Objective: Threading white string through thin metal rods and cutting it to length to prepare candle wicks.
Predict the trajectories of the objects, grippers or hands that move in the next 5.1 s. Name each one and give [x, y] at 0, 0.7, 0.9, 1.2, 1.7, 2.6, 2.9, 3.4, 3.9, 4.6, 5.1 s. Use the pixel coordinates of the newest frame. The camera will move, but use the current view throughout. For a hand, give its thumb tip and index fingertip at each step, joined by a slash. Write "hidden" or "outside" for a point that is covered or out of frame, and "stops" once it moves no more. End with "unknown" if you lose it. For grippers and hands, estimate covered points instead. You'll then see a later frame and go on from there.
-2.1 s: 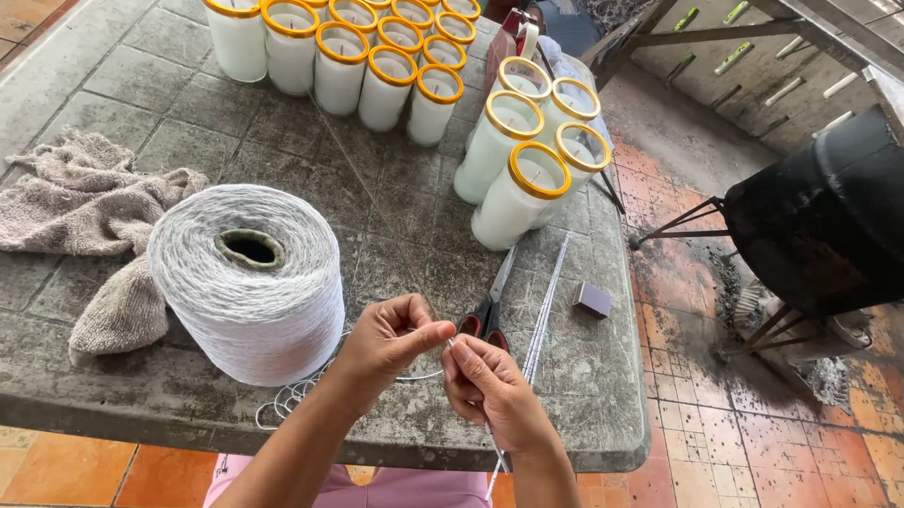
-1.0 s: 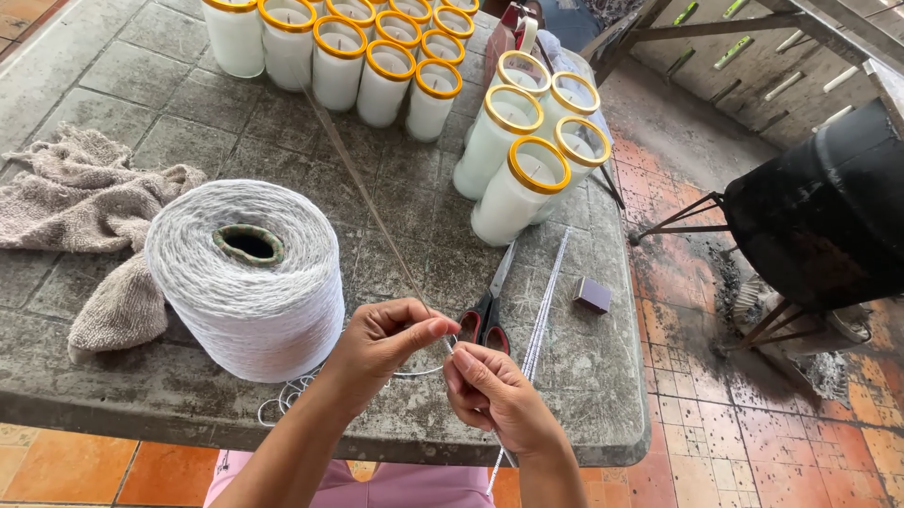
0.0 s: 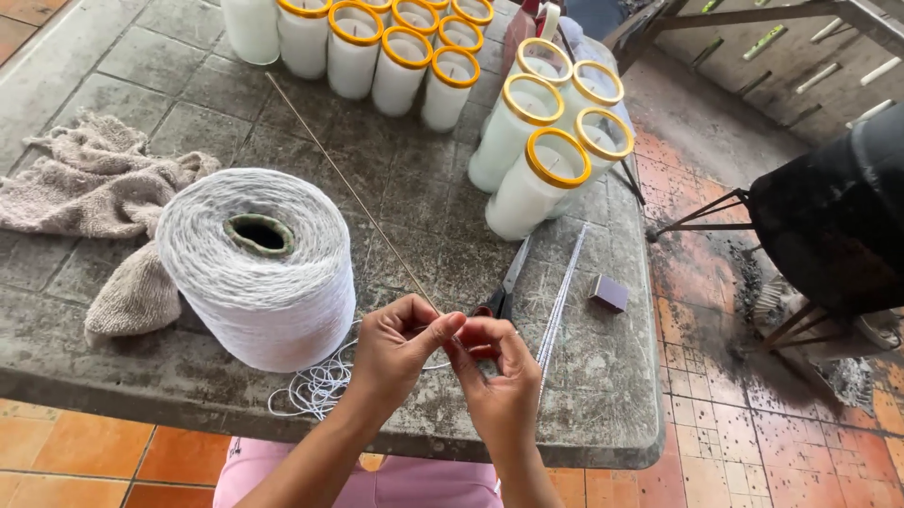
thin metal rod: [400, 258] [440, 247] [439, 248] [434, 260] [424, 279] [419, 277] [428, 266] [429, 265] [442, 264] [434, 276] [442, 273]
left hand: [460, 321]/[443, 336] [456, 324]/[464, 321] [462, 329]/[467, 327] [466, 336]/[472, 330] [463, 335]/[428, 340] [461, 344]/[462, 322] [447, 323]/[453, 312] [453, 327]/[458, 316] [460, 327]/[467, 321] [461, 330]/[442, 331] [460, 333]/[471, 301]
right hand: [446, 343]/[458, 334] [474, 335]/[454, 355] [475, 338]/[457, 367] [472, 344]/[447, 322] [460, 351]/[453, 377] [463, 357]/[463, 387] [467, 342]/[456, 339] [479, 340]/[462, 352] [474, 343]/[460, 360] [468, 342]/[458, 370] [476, 341]/[471, 370]

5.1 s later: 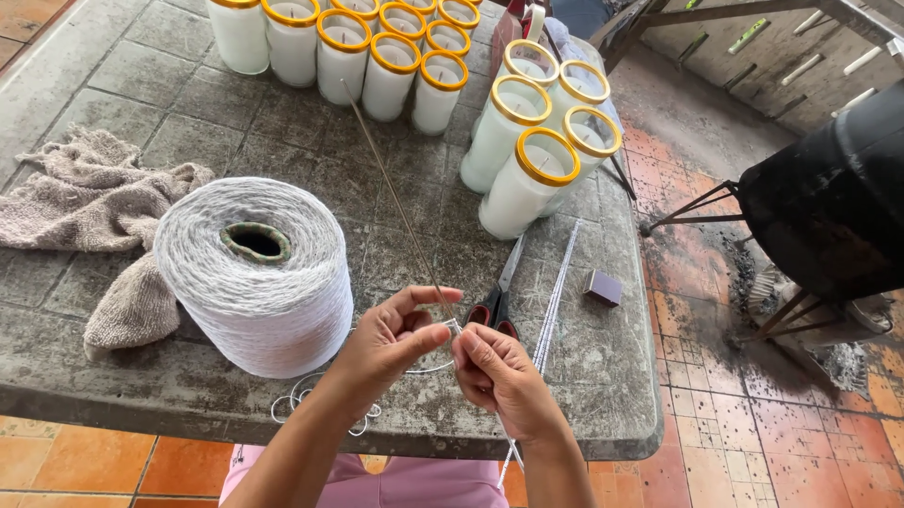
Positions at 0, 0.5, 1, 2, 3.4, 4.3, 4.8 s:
thin metal rod: [429, 272] [424, 282] [429, 281] [434, 290] stops
left hand: [449, 330]/[460, 299] [434, 313]/[447, 285] [446, 326]/[447, 324] [445, 325]/[449, 318] [449, 325]/[463, 313] [453, 324]/[461, 326] [449, 322]/[436, 327]
right hand: [465, 338]/[462, 367] [460, 345]/[457, 375] [469, 345]/[471, 377] [457, 351]/[446, 351] [459, 335]/[454, 341] [461, 337]/[439, 335] [453, 336]/[443, 354]

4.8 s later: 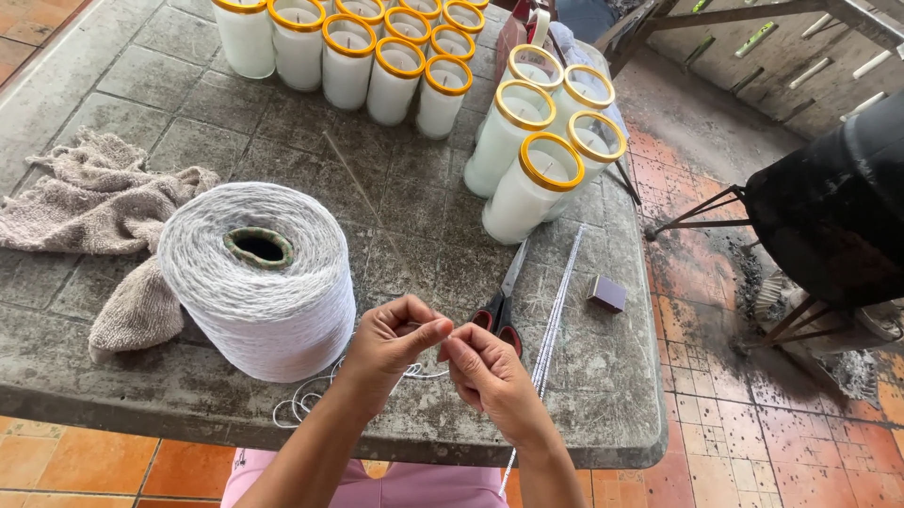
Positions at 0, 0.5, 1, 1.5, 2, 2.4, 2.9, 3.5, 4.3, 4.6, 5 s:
thin metal rod: [434, 301] [433, 304] [435, 310] [443, 309] [447, 314] [452, 319] [452, 316] [470, 325] [456, 318] [456, 319] [442, 313]
left hand: [448, 328]/[435, 333] [447, 326]/[464, 315] [449, 325]/[464, 323] [453, 331]/[474, 323] [458, 331]/[473, 324] [459, 339]/[463, 311] [461, 343]/[458, 345] [440, 339]/[443, 357] [462, 349]/[476, 341] [456, 344]/[461, 332] [449, 345]/[452, 340]
right hand: [452, 341]/[442, 360] [460, 343]/[448, 359] [464, 346]/[451, 366] [470, 347]/[458, 369] [473, 349]/[465, 374] [472, 351]/[466, 376] [470, 347]/[458, 354] [572, 306]/[563, 307] [476, 358]/[477, 326] [478, 354]/[469, 362] [460, 355]/[458, 355]

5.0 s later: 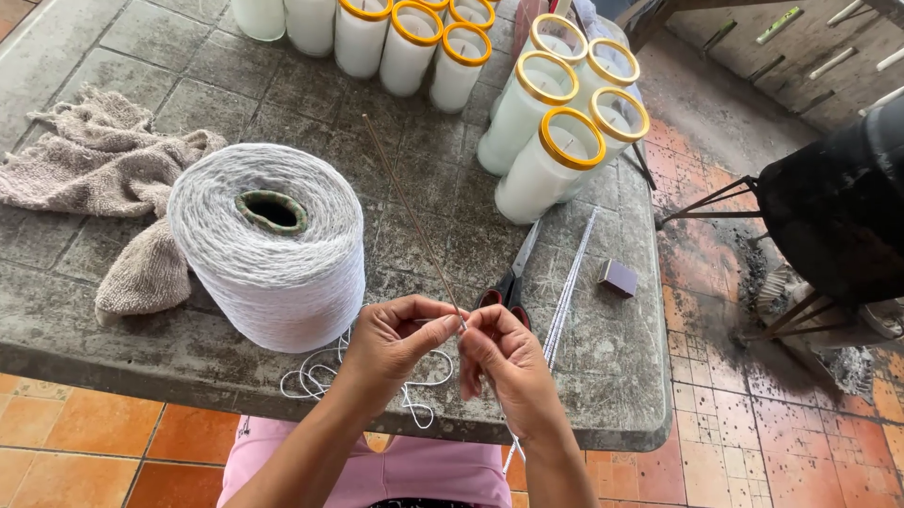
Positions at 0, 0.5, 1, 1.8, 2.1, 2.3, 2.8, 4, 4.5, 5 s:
thin metal rod: [449, 291] [447, 296] [448, 301] [459, 309] [457, 308] [455, 301] [450, 299] [455, 312] stops
right hand: [466, 334]/[464, 335] [464, 330]/[453, 333] [442, 345]/[461, 326] [474, 319]/[461, 344] [463, 323]/[455, 327] [462, 327]/[458, 332] [461, 324]/[452, 326] [470, 323]/[462, 351] [470, 323]/[456, 345] [462, 325]/[450, 331]

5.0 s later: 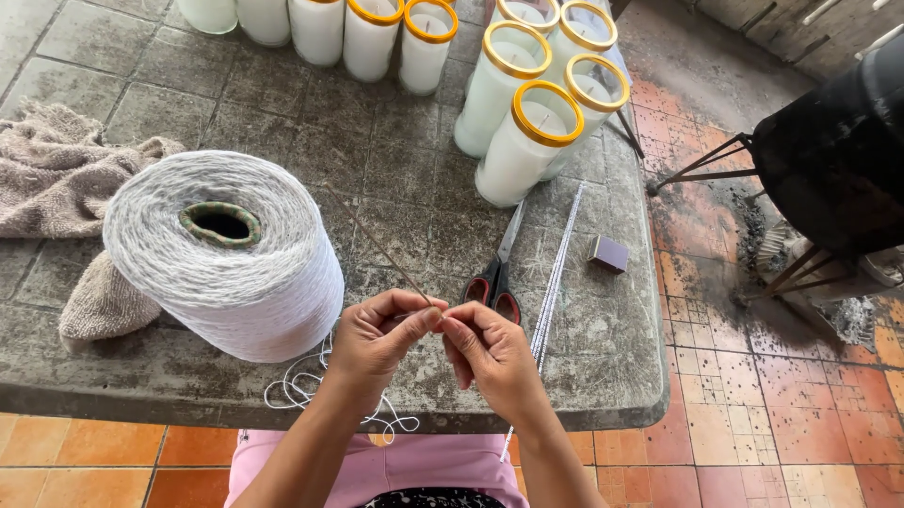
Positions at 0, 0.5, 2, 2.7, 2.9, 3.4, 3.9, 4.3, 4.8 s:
thin metal rod: [442, 313] [434, 321] [432, 324] [442, 327] [441, 331] [457, 315] [450, 327] stops
left hand: [436, 317]/[434, 312] [439, 325]/[422, 336] [439, 324]/[413, 336] [431, 320]/[451, 318] [441, 331]/[433, 333] [434, 322]/[442, 308] [440, 325]/[438, 323] [448, 335]/[437, 338] [452, 333]/[428, 330]
right hand: [446, 325]/[435, 331] [446, 331]/[432, 349] [441, 330]/[430, 350] [449, 335]/[436, 357] [445, 338]/[433, 362] [452, 326]/[458, 315] [442, 340]/[447, 337] [455, 337]/[441, 362] [460, 337]/[451, 363]

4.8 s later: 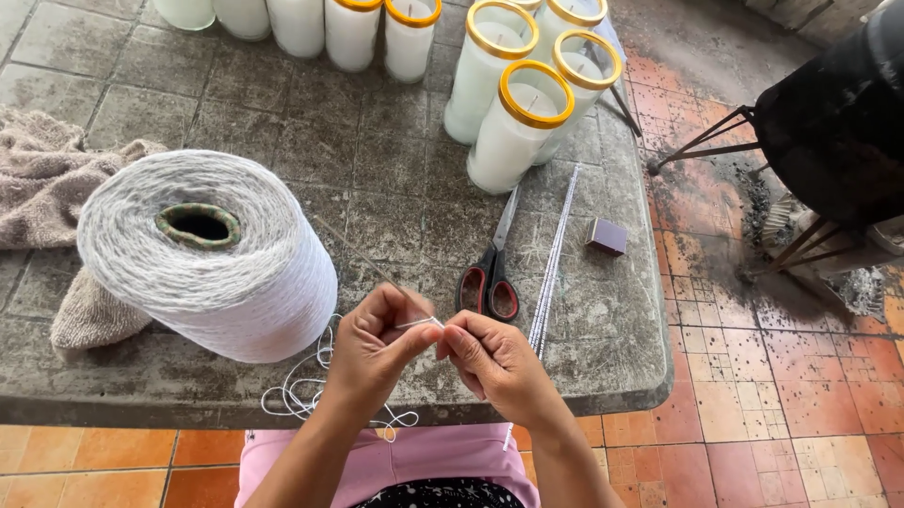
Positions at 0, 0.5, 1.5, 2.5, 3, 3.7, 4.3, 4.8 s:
thin metal rod: [441, 325] [441, 331] [450, 333] [455, 335] [449, 334] [454, 344] [461, 349] [461, 333]
left hand: [440, 329]/[416, 327] [418, 334]/[425, 295] [427, 323]/[429, 322] [429, 322]/[421, 327] [434, 322]/[436, 307] [433, 327]/[424, 334] [427, 330]/[412, 340] [423, 319]/[430, 314]
right hand: [449, 332]/[441, 358] [446, 341]/[445, 370] [436, 341]/[442, 337] [436, 335]/[439, 336] [438, 335]/[428, 342] [441, 335]/[432, 351] [438, 347]/[435, 355] [439, 337]/[437, 331]

